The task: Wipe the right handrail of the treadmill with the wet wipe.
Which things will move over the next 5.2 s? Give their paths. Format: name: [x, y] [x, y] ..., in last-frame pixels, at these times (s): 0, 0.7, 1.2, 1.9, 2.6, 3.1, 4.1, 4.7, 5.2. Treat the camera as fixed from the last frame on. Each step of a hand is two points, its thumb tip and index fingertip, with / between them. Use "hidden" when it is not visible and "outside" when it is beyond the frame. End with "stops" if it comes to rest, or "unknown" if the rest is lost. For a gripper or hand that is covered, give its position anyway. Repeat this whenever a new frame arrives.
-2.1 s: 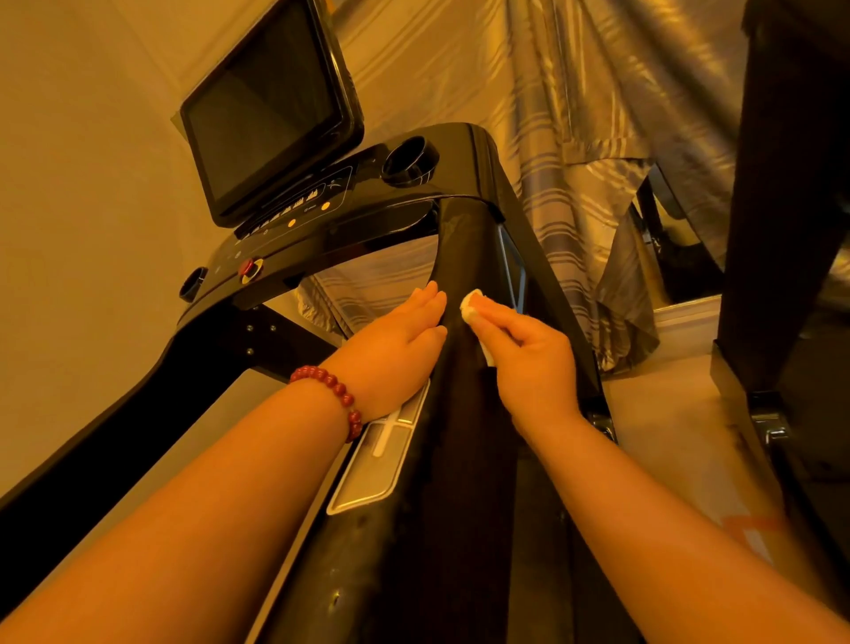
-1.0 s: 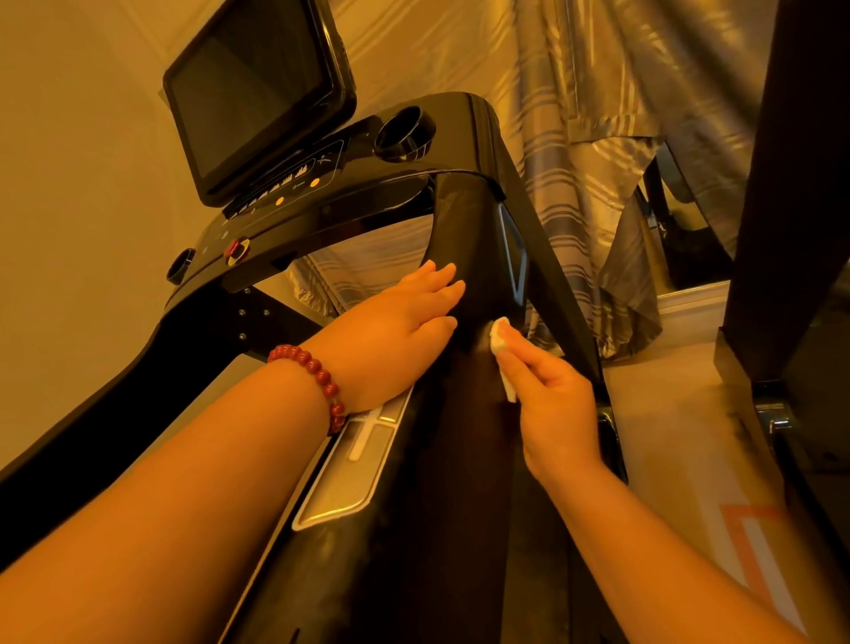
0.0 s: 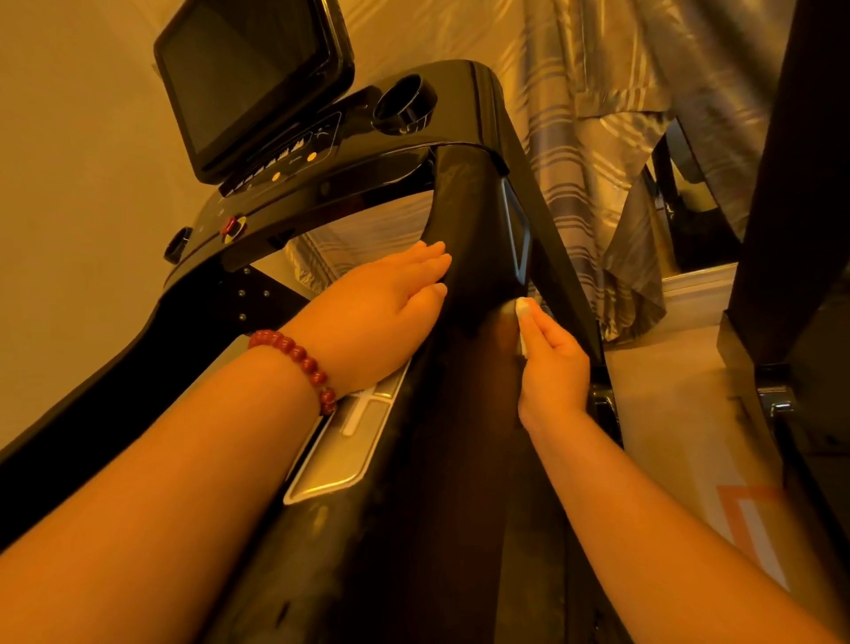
white wet wipe: [522, 320] [474, 303] [447, 298] [461, 298] [501, 349] [516, 352] [491, 361] [445, 347] [424, 425]
left hand: [440, 279]/[458, 243] [427, 325]/[432, 262] [423, 322]/[431, 261] [423, 323]/[429, 263] [437, 328]/[457, 272] [431, 327]/[455, 272] [418, 318]/[438, 269] [388, 378]/[405, 313] [377, 412]/[401, 333]
right hand: [522, 304]/[522, 296] [467, 304]/[473, 274] [441, 293]/[440, 265] [450, 284]/[448, 266] [497, 332]/[496, 324] [509, 332]/[511, 323] [480, 334]/[483, 321] [430, 326]/[430, 311] [412, 400]/[407, 384]

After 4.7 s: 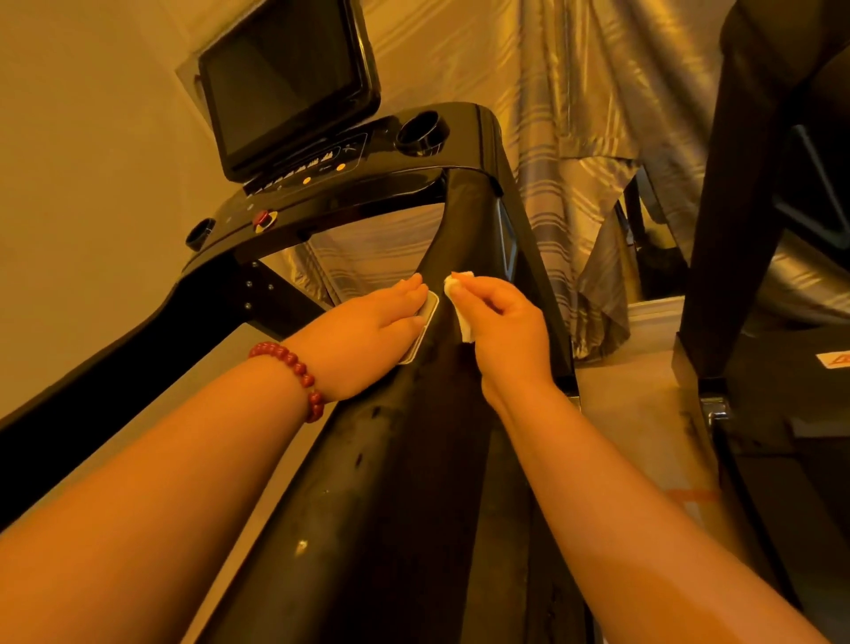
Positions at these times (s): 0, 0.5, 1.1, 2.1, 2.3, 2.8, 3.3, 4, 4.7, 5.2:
white wet wipe: [458, 300] [446, 341] [469, 318] [469, 356] [496, 349] [494, 357] [496, 384] [494, 368] [466, 344] [442, 361]
left hand: [425, 310]/[433, 276] [420, 326]/[433, 285] [429, 332]/[439, 286] [438, 337]/[457, 287] [441, 339]/[458, 286] [442, 340]/[459, 287] [441, 339]/[459, 286] [439, 334]/[456, 287] [397, 359]/[419, 312] [398, 357]/[420, 309]
right hand: [449, 285]/[450, 275] [440, 325]/[438, 313] [465, 295]/[464, 286] [467, 335]/[468, 325] [492, 323]/[494, 316] [490, 338]/[493, 329] [493, 363]/[495, 354] [489, 351]/[491, 342] [457, 320]/[459, 312] [426, 332]/[425, 322]

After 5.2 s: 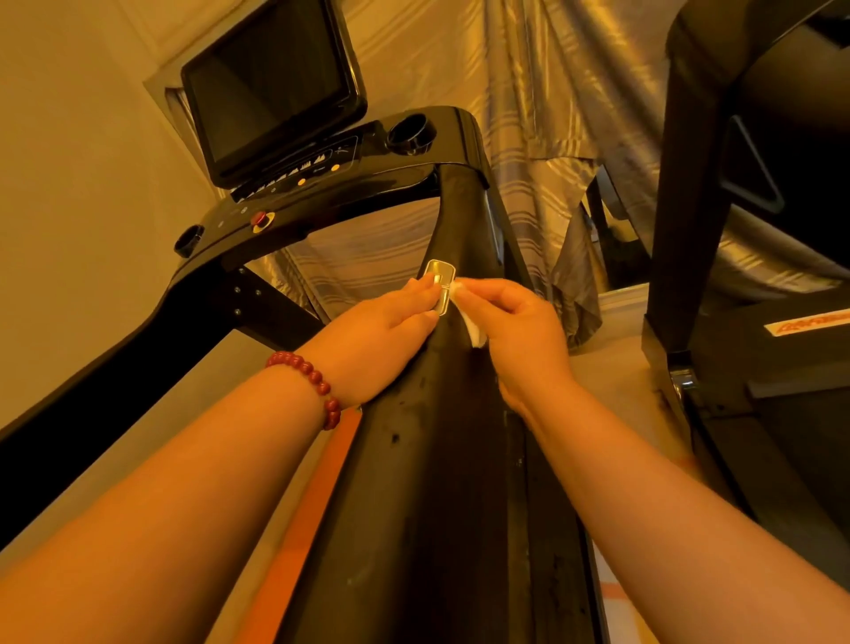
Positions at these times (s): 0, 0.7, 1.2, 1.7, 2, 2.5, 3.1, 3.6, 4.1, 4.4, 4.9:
white wet wipe: [467, 315] [470, 304] [482, 331] [482, 359] [496, 349] [496, 379] [505, 361] [486, 340] [462, 368] [464, 340] [460, 389]
left hand: [436, 307]/[447, 271] [444, 313]/[450, 276] [463, 329]/[460, 278] [472, 337]/[468, 279] [470, 340]/[470, 279] [468, 341]/[476, 282] [467, 340]/[475, 284] [447, 339]/[452, 290] [431, 369]/[438, 309] [426, 362]/[434, 307] [429, 362]/[437, 307]
right hand: [453, 291]/[451, 282] [457, 279]/[456, 271] [475, 307]/[474, 299] [481, 330]/[481, 323] [495, 326]/[493, 321] [496, 355]/[493, 351] [503, 338]/[503, 332] [481, 316]/[480, 307] [451, 340]/[447, 333] [449, 311]/[445, 305] [449, 363]/[444, 356]

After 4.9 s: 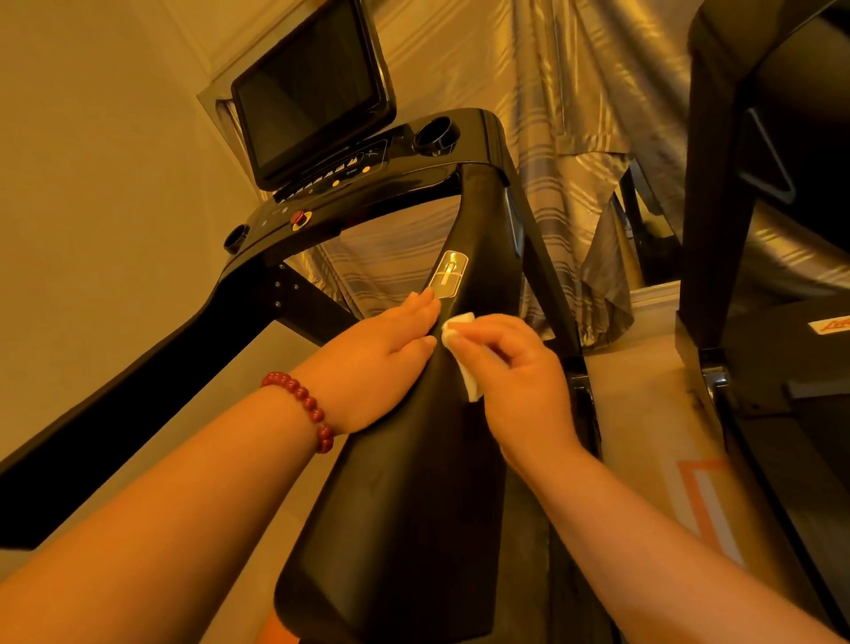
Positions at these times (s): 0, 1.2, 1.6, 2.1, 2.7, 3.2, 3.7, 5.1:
white wet wipe: [461, 353] [502, 376] [507, 393] [503, 370] [476, 351] [446, 397] [455, 410] [508, 397]
left hand: [435, 331]/[445, 287] [459, 344]/[479, 295] [456, 343]/[478, 294] [456, 340]/[475, 294] [421, 373]/[439, 317] [414, 376]/[430, 321] [419, 377]/[435, 322] [433, 388]/[473, 341]
right hand: [452, 332]/[447, 325] [500, 358]/[498, 350] [509, 371]/[506, 365] [503, 346]/[500, 343] [468, 324]/[464, 318] [435, 376]/[427, 371] [446, 388]/[440, 381] [505, 370]/[502, 367]

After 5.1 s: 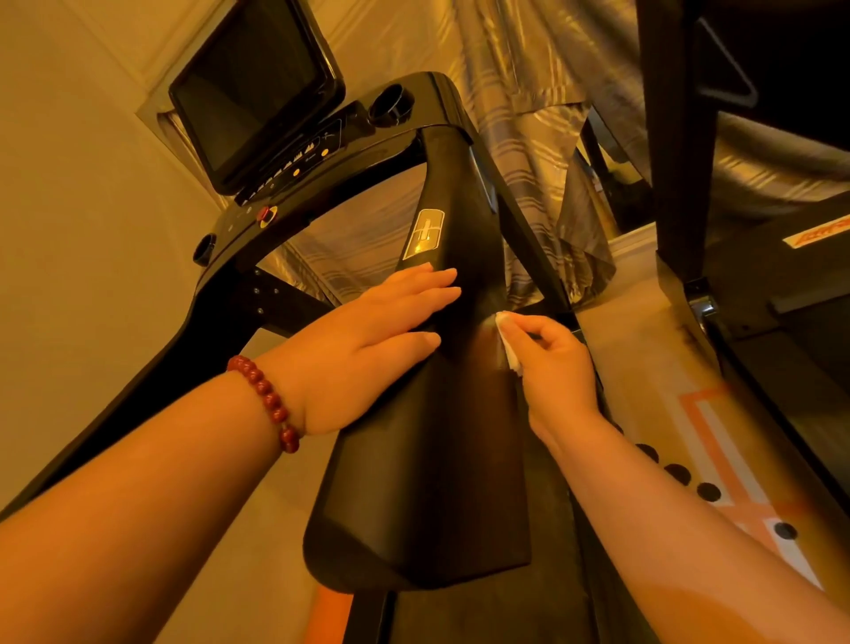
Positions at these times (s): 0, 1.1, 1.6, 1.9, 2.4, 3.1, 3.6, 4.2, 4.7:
white wet wipe: [507, 340] [512, 360] [495, 352] [477, 355] [458, 341] [449, 373] [444, 397] [429, 484] [455, 479]
left hand: [430, 331]/[462, 282] [429, 326]/[459, 274] [416, 370]/[440, 294] [403, 369]/[428, 301] [390, 366]/[414, 308] [400, 410]/[402, 324] [367, 434]/[385, 356] [339, 465]/[372, 403] [339, 483]/[362, 410]
right hand: [500, 314]/[496, 311] [506, 339]/[501, 333] [482, 323]/[481, 315] [463, 325]/[458, 320] [439, 313]/[436, 307] [431, 347]/[422, 340] [422, 369]/[416, 358] [410, 452]/[406, 446] [445, 437]/[447, 436]

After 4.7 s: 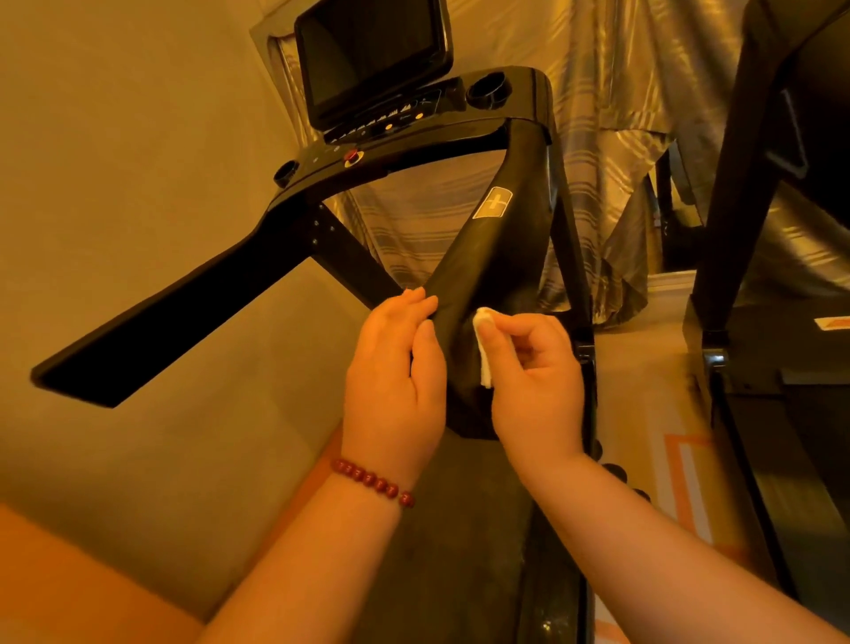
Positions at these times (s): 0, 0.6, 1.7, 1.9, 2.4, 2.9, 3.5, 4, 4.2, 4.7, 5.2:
white wet wipe: [482, 345] [495, 373] [505, 394] [517, 389] [506, 379] [520, 341] [512, 363] [507, 353] [523, 350] [528, 379] [550, 484]
left hand: [420, 318]/[432, 296] [455, 343]/[425, 307] [463, 352]/[424, 314] [463, 353]/[422, 314] [463, 352]/[423, 315] [462, 350]/[423, 318] [460, 348]/[423, 316] [461, 348]/[422, 316] [462, 348]/[422, 315] [467, 353]/[421, 312] [466, 545]/[436, 474]
right hand: [484, 318]/[485, 319] [493, 350]/[495, 352] [503, 381]/[503, 386] [519, 371]/[517, 378] [504, 360]/[508, 364] [523, 319]/[524, 327] [515, 341]/[517, 351] [507, 335]/[511, 339] [530, 331]/[528, 340] [512, 371]/[522, 353] [540, 493]/[532, 448]

